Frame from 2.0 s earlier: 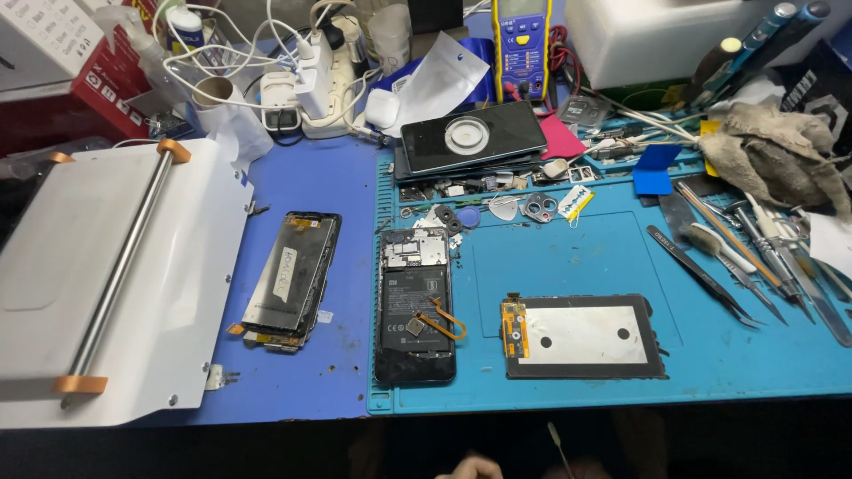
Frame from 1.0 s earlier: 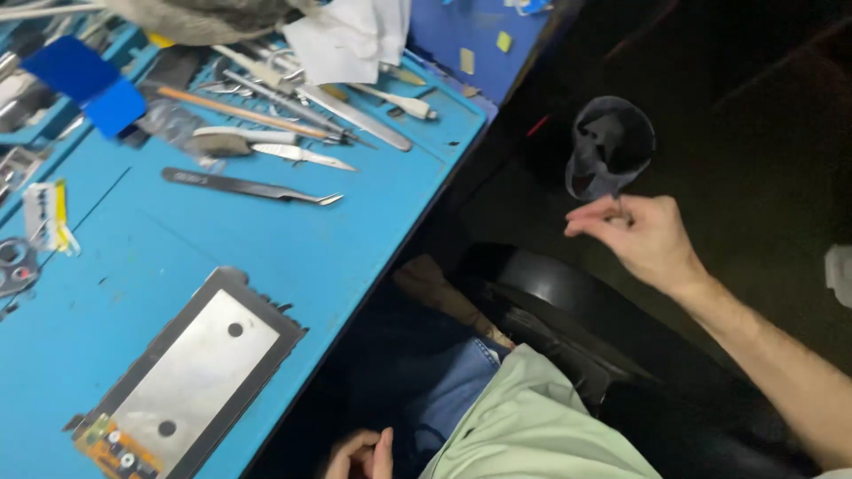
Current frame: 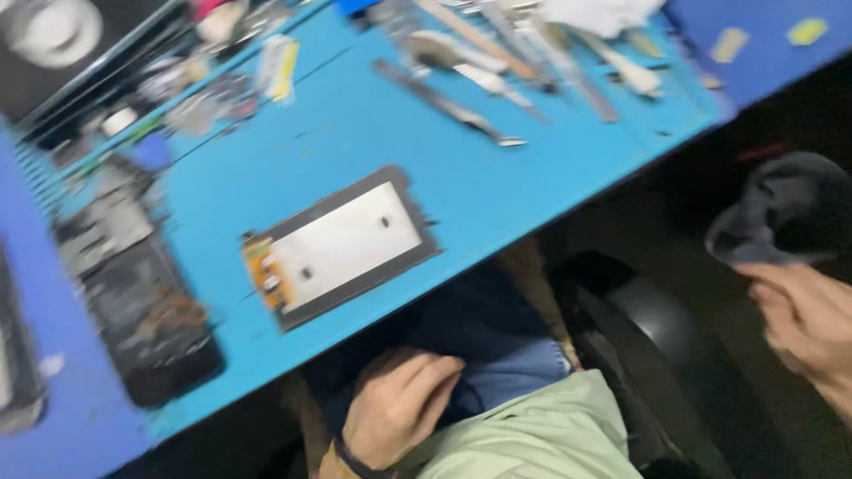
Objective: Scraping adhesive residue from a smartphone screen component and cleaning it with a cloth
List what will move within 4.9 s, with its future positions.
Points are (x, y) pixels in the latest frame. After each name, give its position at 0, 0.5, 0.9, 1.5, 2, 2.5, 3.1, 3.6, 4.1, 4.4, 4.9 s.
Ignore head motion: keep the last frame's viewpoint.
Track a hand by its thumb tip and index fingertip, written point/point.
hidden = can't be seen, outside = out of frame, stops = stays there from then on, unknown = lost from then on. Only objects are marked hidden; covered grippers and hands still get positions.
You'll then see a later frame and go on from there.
thin metal scraping spatula: (651, 215) (566, 156) (493, 177) (506, 265) (482, 268) (498, 270) (485, 270) (457, 282) (478, 277) (477, 272) (461, 268)
left hand: (457, 376)/(458, 364) (332, 330)/(335, 308) (327, 282)/(340, 271) (319, 283)/(341, 270) (308, 293)/(340, 274) (321, 282)/(337, 267) (316, 284)/(336, 272) (313, 291)/(337, 272) (311, 288)/(333, 274) (323, 293)/(337, 273) (308, 297)/(328, 274)
right hand: (762, 286)/(743, 266) (536, 181)/(524, 173) (497, 164)/(498, 165) (535, 308)/(504, 269) (503, 312)/(474, 270) (519, 293)/(489, 260) (499, 298)/(473, 268) (471, 319)/(437, 280) (492, 308)/(458, 263) (496, 314)/(467, 274) (465, 282)/(453, 266)

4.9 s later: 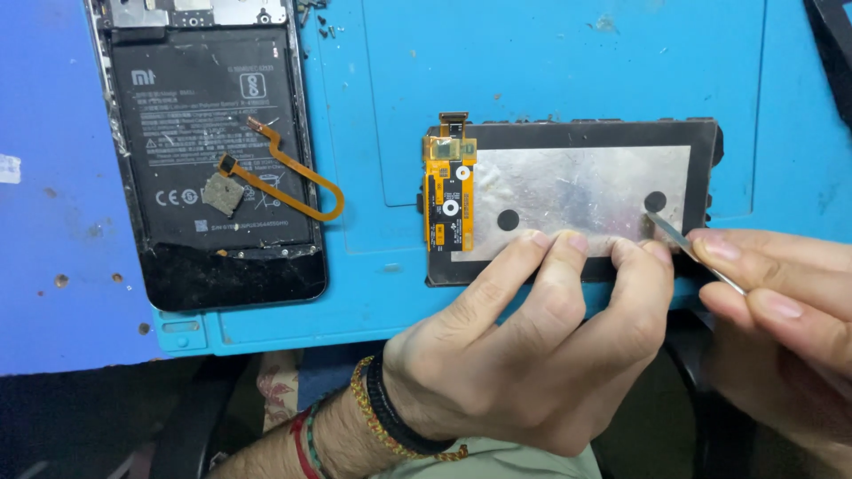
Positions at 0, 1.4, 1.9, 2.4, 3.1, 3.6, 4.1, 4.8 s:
thin metal scraping spatula: (752, 298) (753, 305) (733, 339) (809, 269) (757, 302) (761, 304) (780, 220) (760, 288)
black-framed silver screen panel with orange circuit strip: (571, 201) (559, 204) (563, 208) (558, 221) (557, 206) (542, 214) stops
left hand: (650, 291)/(641, 248) (640, 324)/(644, 273) (642, 339)/(646, 276) (640, 338)/(631, 291) (639, 325)/(632, 278) (625, 321)/(615, 289) (601, 306)/(588, 296) (618, 322)/(613, 280)
right hand: (715, 309)/(772, 300) (714, 308)/(758, 297) (671, 325)/(720, 289) (766, 229)/(739, 236) (720, 270)/(759, 295) (671, 241)/(676, 235) (708, 181)/(718, 208) (704, 273)/(722, 248)

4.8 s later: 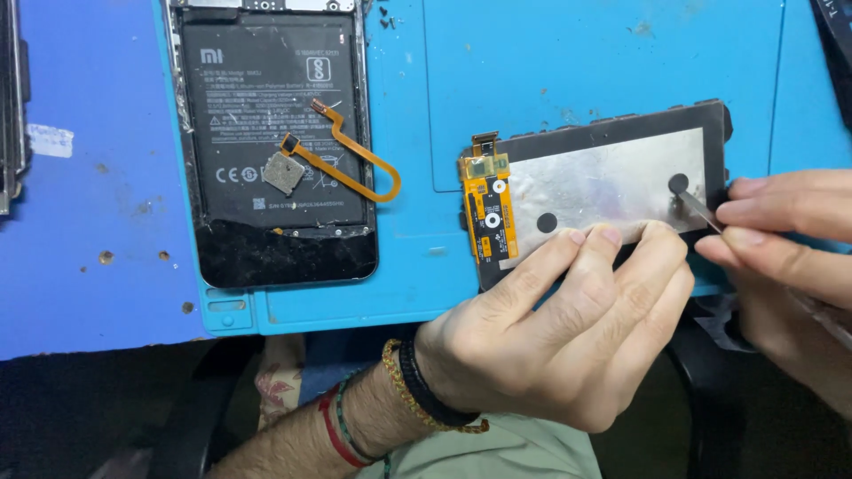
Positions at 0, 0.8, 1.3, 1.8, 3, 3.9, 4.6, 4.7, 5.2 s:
thin metal scraping spatula: (775, 279) (786, 270) (827, 165) outside outside outside outside outside outside
black-framed silver screen panel with orange circuit strip: (598, 196) (595, 198) (594, 200) (601, 197) (664, 238) (628, 217) (631, 224) (637, 238) (621, 226)
small round black sticker: (678, 184) (677, 182) (681, 171) (718, 140) (791, 169) outside outside outside outside
left hand: (687, 292)/(663, 263) (686, 295)/(662, 267) (675, 283)/(644, 283) (679, 304)/(670, 266) (731, 364)/(672, 349) (683, 296)/(635, 246) (676, 298)/(627, 254) (667, 314)/(637, 274) (595, 461)/(596, 396)
right hand: (721, 267)/(740, 243) (709, 229)/(717, 226) (728, 138)/(710, 181) (786, 124)/(754, 151) (803, 148)/outside outside outside outside (805, 182)/outside

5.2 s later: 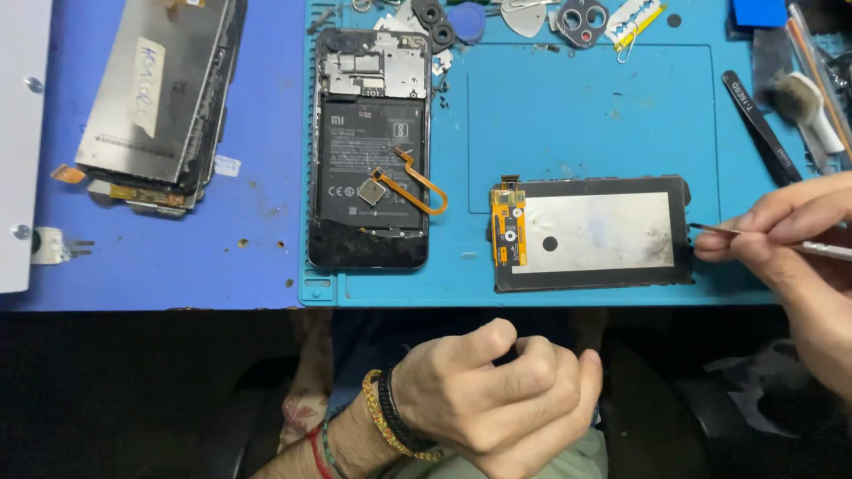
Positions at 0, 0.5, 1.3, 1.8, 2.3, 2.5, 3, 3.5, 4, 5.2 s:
thin metal scraping spatula: (807, 247) (721, 317) (700, 274) (681, 319) (674, 316) (673, 313) (672, 306) (662, 311) (661, 316) (661, 309)
black-framed silver screen panel with orange circuit strip: (591, 233) (583, 230) (568, 223) (562, 218) (544, 211) stops
left hand: (576, 381)/(582, 354) (548, 313)/(570, 284) (548, 307)/(568, 280) (543, 295)/(563, 259) (528, 290)/(551, 255) (521, 287)/(544, 254) (522, 290)/(543, 255) (520, 291)/(548, 259) (532, 285)/(553, 260) (525, 293)/(550, 260)
right hand: (745, 228)/(783, 225) (635, 294)/(623, 283) (624, 243)/(626, 253) (643, 313)/(639, 302) (647, 331)/(648, 289) (659, 340)/(638, 284) (644, 328)/(643, 285) (619, 306)/(628, 302) (622, 304)/(624, 295) (622, 299)/(633, 285)

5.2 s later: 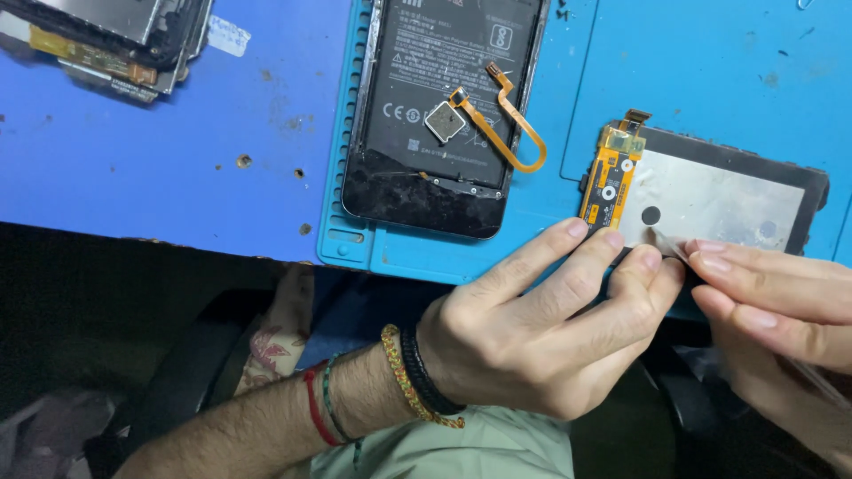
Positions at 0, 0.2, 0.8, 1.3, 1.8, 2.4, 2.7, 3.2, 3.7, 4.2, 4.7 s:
thin metal scraping spatula: (764, 335) (756, 331) (791, 300) (752, 339) (762, 342) (807, 287) (804, 295) (774, 333) (733, 379) (742, 367) (758, 361)
left hand: (656, 306)/(678, 262) (648, 305)/(673, 257) (668, 301)/(677, 269) (655, 316)/(674, 269) (657, 322)/(660, 286) (655, 313)/(668, 272) (654, 322)/(677, 267) (651, 328)/(677, 263) (646, 329)/(649, 280) (649, 333)/(649, 282) (660, 313)/(656, 279)
right hand: (702, 310)/(740, 302) (694, 299)/(722, 311) (742, 279)/(754, 279) (690, 289)/(687, 294) (674, 271)/(708, 295) (748, 279)/(772, 265) (764, 278)/(772, 267) (724, 281)/(715, 280) (671, 306)/(688, 294) (686, 308)/(692, 292) (707, 305)/(716, 267)

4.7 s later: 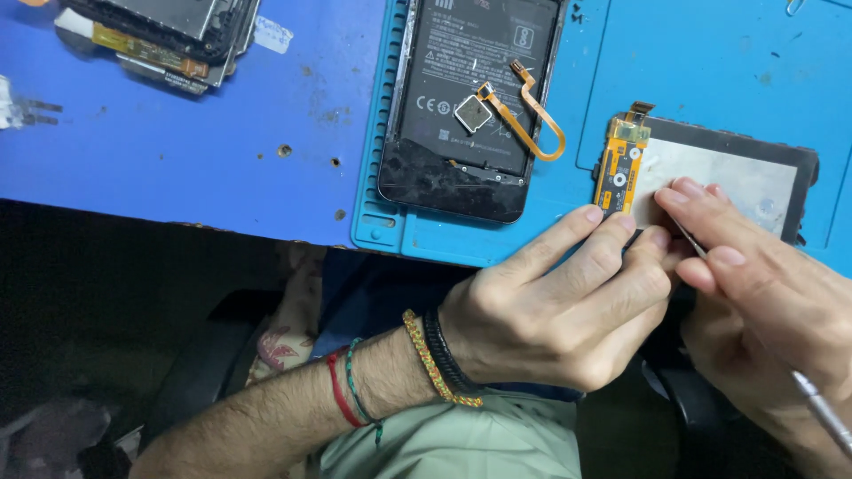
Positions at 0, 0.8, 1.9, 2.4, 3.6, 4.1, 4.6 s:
thin metal scraping spatula: (759, 326) (788, 355) hidden outside outside outside outside
black-framed silver screen panel with orange circuit strip: (706, 182) (736, 184) (768, 193) (781, 194) (750, 197) (756, 204) (783, 219)
small round black sticker: (658, 198) (658, 198) hidden hidden outside outside outside
left hand: (672, 281)/(664, 256) (691, 294)/(694, 255) (709, 284)/(698, 276) (728, 271)/(756, 264) (706, 281)/(724, 266) (705, 284)/(727, 269) (693, 306)/(724, 282)
right hand: (710, 280)/(718, 242) (705, 293)/(720, 262) (705, 284)/(690, 252) (756, 266)/(710, 203) outside outside outside

